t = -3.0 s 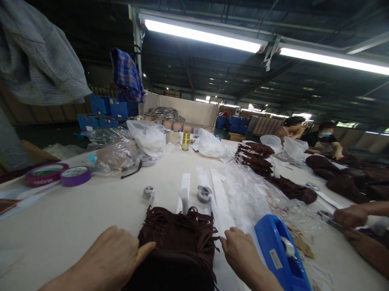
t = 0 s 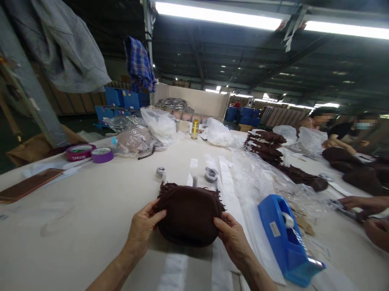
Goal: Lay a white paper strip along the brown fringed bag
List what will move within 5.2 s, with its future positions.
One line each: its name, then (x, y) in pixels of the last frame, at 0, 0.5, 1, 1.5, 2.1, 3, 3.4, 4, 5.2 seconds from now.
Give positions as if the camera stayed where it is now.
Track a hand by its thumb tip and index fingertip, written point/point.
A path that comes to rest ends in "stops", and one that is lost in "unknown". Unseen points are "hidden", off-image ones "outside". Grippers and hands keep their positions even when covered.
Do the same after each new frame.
left hand: (167, 210)/(163, 200) (166, 209)/(160, 202) (167, 210)/(158, 208) (164, 209)/(154, 211) (164, 208)/(151, 209) (158, 215)/(151, 215) (158, 212)/(147, 211) (153, 218)/(154, 218) (143, 221)/(143, 223)
right hand: (215, 220)/(216, 219) (213, 221)/(221, 221) (210, 216)/(214, 216) (206, 213)/(216, 213) (204, 213)/(216, 218) (207, 220)/(220, 224) (207, 220)/(221, 222) (209, 230)/(213, 231) (212, 234)/(209, 237)

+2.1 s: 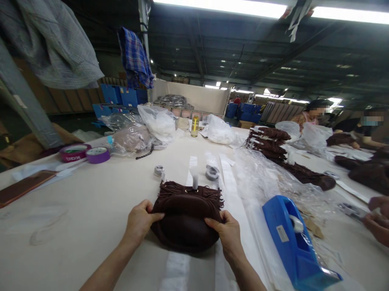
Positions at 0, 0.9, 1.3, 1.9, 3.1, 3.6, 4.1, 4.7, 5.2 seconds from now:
left hand: (163, 214)/(149, 214) (156, 221)/(148, 221) (156, 218)/(144, 217) (152, 224)/(153, 224) (140, 227)/(141, 229) (178, 241)/(192, 232) (179, 245)/(188, 237) stops
right hand: (206, 218)/(219, 224) (210, 226)/(223, 230) (210, 226)/(225, 228) (212, 236)/(216, 237) (215, 240)/(212, 244) (217, 244)/(212, 243) (188, 253)/(179, 234) (196, 261)/(187, 256) (204, 244)/(196, 242)

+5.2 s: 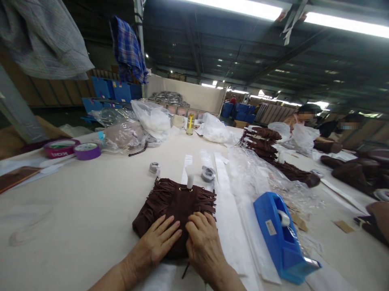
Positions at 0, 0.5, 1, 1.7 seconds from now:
left hand: (169, 244)/(181, 233) (171, 242)/(178, 232) (116, 230)/(128, 220) (167, 226)/(178, 212)
right hand: (197, 239)/(188, 237) (181, 229)/(178, 216) (173, 233)/(178, 216) (193, 232)/(195, 216)

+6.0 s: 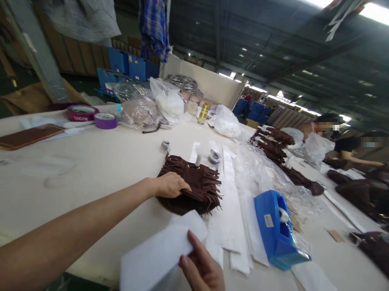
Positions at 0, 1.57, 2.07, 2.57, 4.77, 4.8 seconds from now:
brown fringed bag: (190, 188) (192, 185) (191, 182) (191, 185) (187, 175) (188, 174)
left hand: (179, 191)/(191, 193) (202, 162)/(200, 160) (201, 155)/(198, 158) (205, 158)/(201, 156) (196, 164)/(198, 167) (197, 163)/(198, 167)

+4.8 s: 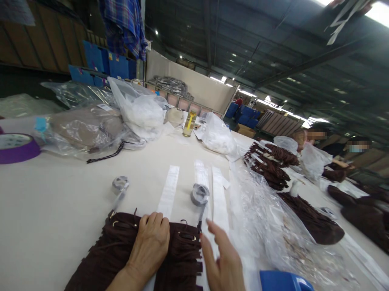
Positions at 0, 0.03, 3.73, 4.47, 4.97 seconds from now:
brown fringed bag: (143, 259) (144, 257) hidden hidden (153, 242)
white paper strip: (168, 198) (168, 198) (163, 183) (164, 180) (161, 168)
right hand: (200, 244)/(201, 225) (205, 228)/(206, 216) (180, 171)/(183, 171) (182, 165)/(186, 162) (181, 166)/(190, 159)

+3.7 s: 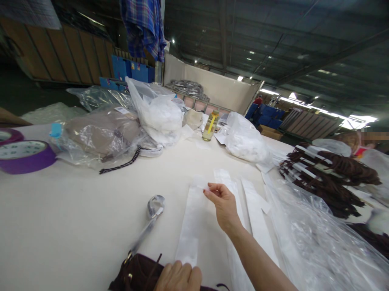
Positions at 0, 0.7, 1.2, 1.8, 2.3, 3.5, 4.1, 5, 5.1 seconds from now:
white paper strip: (191, 226) (194, 225) (211, 240) hidden outside outside outside outside outside
right hand: (206, 191)/(210, 190) (210, 183)/(213, 177) (223, 200)/(233, 183) unknown

